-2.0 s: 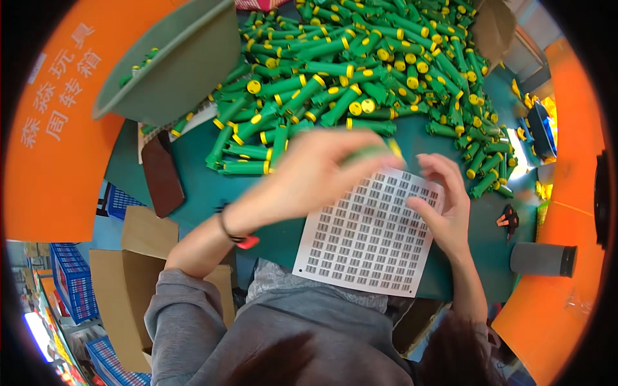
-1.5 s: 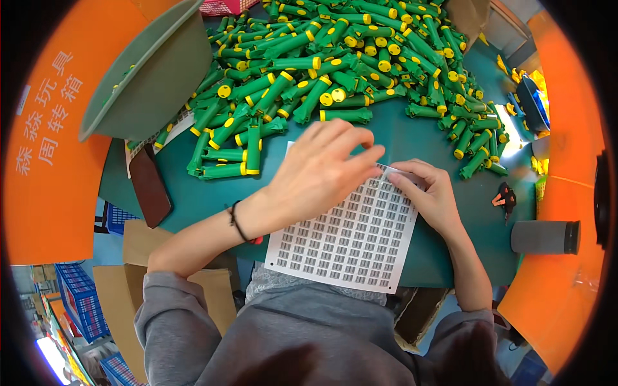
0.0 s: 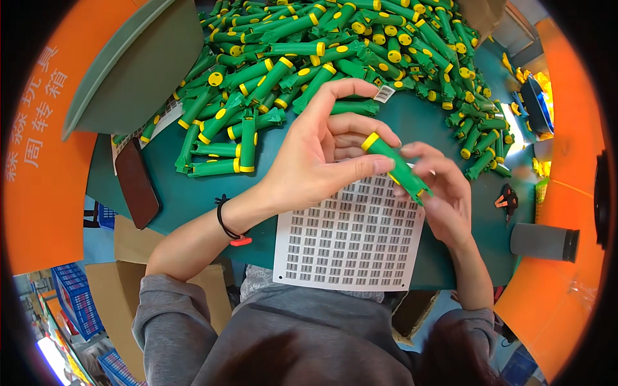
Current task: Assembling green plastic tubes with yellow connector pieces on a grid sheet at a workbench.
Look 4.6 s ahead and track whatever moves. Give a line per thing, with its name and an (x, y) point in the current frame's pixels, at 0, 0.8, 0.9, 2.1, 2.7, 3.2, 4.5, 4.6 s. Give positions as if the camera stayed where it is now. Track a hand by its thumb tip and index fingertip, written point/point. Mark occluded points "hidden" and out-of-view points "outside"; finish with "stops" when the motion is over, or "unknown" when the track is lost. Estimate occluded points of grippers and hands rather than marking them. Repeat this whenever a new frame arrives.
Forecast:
white barcode sticker sheet: (349, 228) (349, 228) (349, 228) (349, 228) (349, 228) (349, 222) (357, 215) (358, 217)
green tube with yellow cap: (396, 168) (391, 169) (392, 174) (366, 186) (378, 193) (275, 103) hidden hidden
small barcode sticker: (384, 94) (382, 98) (395, 148) (384, 189) (392, 193) (302, 92) hidden hidden
left hand: (382, 167)/(376, 92) (374, 176)/(365, 96) (370, 166)/(372, 129) (375, 185)/(373, 180) (389, 187)/(386, 184) (313, 117)/(309, 98) (307, 165)/(305, 140) (308, 167)/(305, 142)
right hand: (415, 202)/(413, 176) (406, 188)/(407, 159) (404, 189)/(408, 160) unknown

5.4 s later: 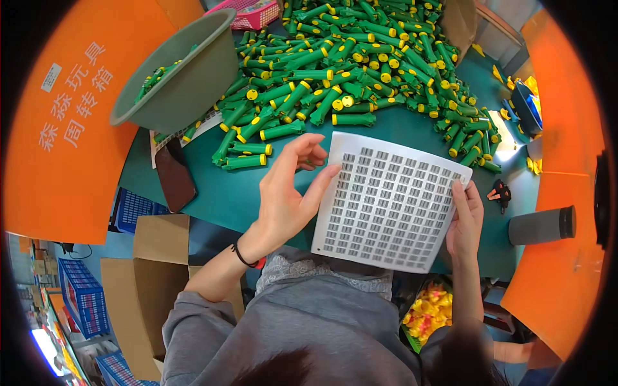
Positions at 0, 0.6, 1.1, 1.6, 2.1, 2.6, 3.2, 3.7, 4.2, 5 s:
white barcode sticker sheet: (386, 203) (381, 220) (382, 217) (372, 221) (368, 224) (370, 218) (372, 217) (373, 223) (373, 215) (373, 209)
green tube with yellow cap: (353, 120) (353, 120) (353, 120) (353, 120) (353, 120) (353, 120) (353, 120) (353, 120) (353, 120) (370, 164)
left hand: (331, 168)/(318, 135) (349, 199)/(349, 158) (338, 193)/(336, 178) (358, 197)/(357, 181) (356, 183)/(354, 170) (354, 174)/(350, 166) (355, 172)/(352, 166) (347, 174)/(346, 166) (343, 167)/(341, 158) (362, 161)/(357, 109)
right hand: (459, 184)/(450, 178) (441, 209)/(449, 183) (446, 205)/(453, 201) (423, 177)/(430, 164) (396, 188)/(396, 188) (412, 184)/(411, 179) (399, 180)/(406, 153) (377, 176)/(377, 174) (372, 165)/(374, 162) (376, 184)/(377, 175)

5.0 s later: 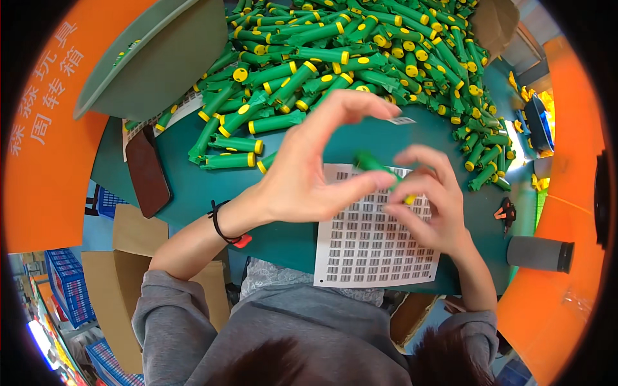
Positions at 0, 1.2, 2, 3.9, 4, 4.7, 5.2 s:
green tube with yellow cap: (384, 177) (389, 194) (387, 196) hidden hidden hidden hidden
green tube with yellow cap: hidden hidden hidden (379, 81) (391, 76) (402, 169) (386, 190)
small barcode sticker: (402, 121) (408, 199) (402, 198) hidden hidden hidden hidden
small barcode sticker: hidden hidden hidden (373, 158) (368, 158) (402, 104) (405, 195)
left hand: (382, 180)/(386, 113) (394, 197)/(393, 190) (390, 194)/(387, 188) (358, 166)/(359, 156) (356, 157)/(354, 143) (393, 177)/(389, 104) (392, 189)/(393, 183)
right hand: (388, 202)/(393, 193) (403, 214)/(410, 179) (400, 214)/(407, 182) (394, 95)/(397, 69) (403, 94)/(403, 69) (413, 199)/(404, 157) (405, 206)/(407, 175)

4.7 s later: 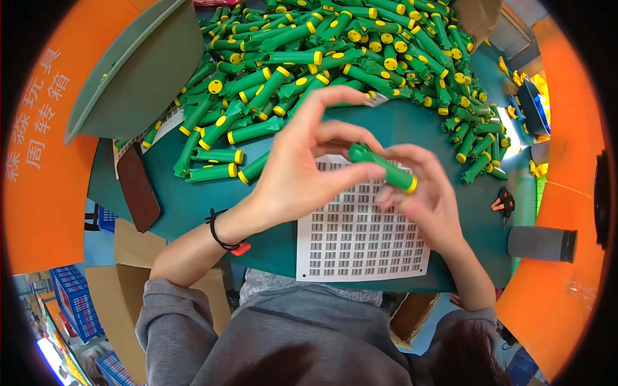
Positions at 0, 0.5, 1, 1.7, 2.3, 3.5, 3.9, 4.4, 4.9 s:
green tube with yellow cap: (383, 168) (369, 190) (364, 196) (370, 196) (81, 83) hidden hidden hidden hidden
green tube with yellow cap: hidden hidden hidden hidden hidden hidden hidden (372, 78) (396, 193)
small barcode sticker: (378, 99) (387, 195) (382, 197) hidden hidden hidden hidden hidden hidden
small barcode sticker: hidden hidden hidden hidden hidden hidden (358, 166) (361, 155) (449, 118)
left hand: (373, 177)/(364, 101) (373, 190)/(375, 184) (371, 192)/(369, 187) (381, 189)/(378, 175) (105, 48)/(105, 37) (348, 172)/(347, 166) (347, 170)/(345, 161) (348, 157)/(344, 147) (393, 188)/(423, 114)
right hand: (397, 199)/(387, 155) (391, 205)/(392, 173) (386, 212)/(383, 180) (390, 210)/(390, 177) (381, 168)/(380, 147) (373, 163)/(370, 152) (373, 162)/(371, 152) (373, 78)/(380, 58) (406, 164)/(377, 152)

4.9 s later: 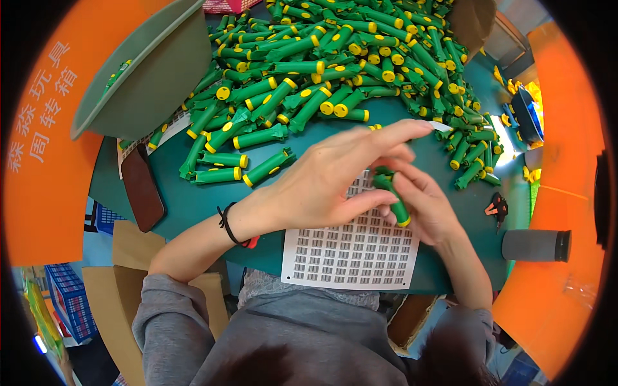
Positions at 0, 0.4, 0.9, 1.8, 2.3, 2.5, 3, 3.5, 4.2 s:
white barcode sticker sheet: (352, 230) (352, 230) (352, 230) (352, 230) (352, 230) (352, 230) (341, 226) (354, 232) (358, 217)
green tube with yellow cap: (392, 198) (381, 173) (363, 201) (362, 205) (369, 202) (340, 160) hidden hidden hidden
green tube with yellow cap: hidden (393, 129) (393, 129) (393, 129) (393, 129) (393, 129) (393, 129) (393, 129) (399, 111)
small barcode sticker: (439, 126) (368, 103) (380, 200) (374, 204) (380, 203) hidden hidden hidden hidden
small barcode sticker: hidden hidden hidden hidden hidden hidden hidden (371, 180) (365, 162)
left hand: (389, 192)/(416, 123) (368, 168)/(358, 104) (371, 193)/(370, 189) (367, 199)/(363, 193) (381, 190)/(375, 210) (351, 148)/(339, 170) (320, 147)/(336, 127) (352, 186)/(365, 176) (356, 167)/(352, 157)
right hand: (401, 171)/(374, 160) (400, 193)/(403, 164) (387, 212)/(387, 182) (384, 218)/(384, 189) (388, 214)/(387, 185) (393, 199)/(398, 162) (385, 189)/(385, 181) (390, 195)/(385, 191) (400, 135)/(391, 111)

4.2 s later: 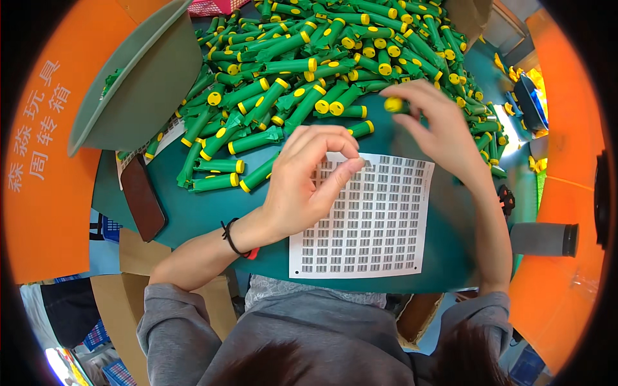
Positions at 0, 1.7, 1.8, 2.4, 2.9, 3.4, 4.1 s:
white barcode sticker sheet: (361, 216) (361, 216) (361, 216) (359, 220) (352, 235) (350, 227) (350, 227)
green tube with yellow cap: (400, 105) (380, 195) (379, 195) (92, 59) hidden hidden hidden
green tube with yellow cap: (351, 132) (351, 132) (351, 132) (351, 132) (351, 132) (351, 132) (388, 156)
small barcode sticker: (365, 161) (388, 195) (387, 194) hidden hidden hidden hidden
small barcode sticker: hidden hidden hidden hidden (385, 182) (360, 145) (370, 145)
left hand: (356, 167)/(351, 157) (382, 176)/(384, 198) (382, 173)/(388, 196) (84, 49)/(87, 45) (361, 193)/(371, 177) (342, 156)/(348, 142) (349, 158)/(348, 139)
right hand: (402, 130)/(392, 106) (399, 210)/(396, 177) (398, 211)/(395, 177) (402, 182)/(403, 161) (399, 192)/(391, 188) (377, 151)/(373, 124) (391, 152)/(371, 134)

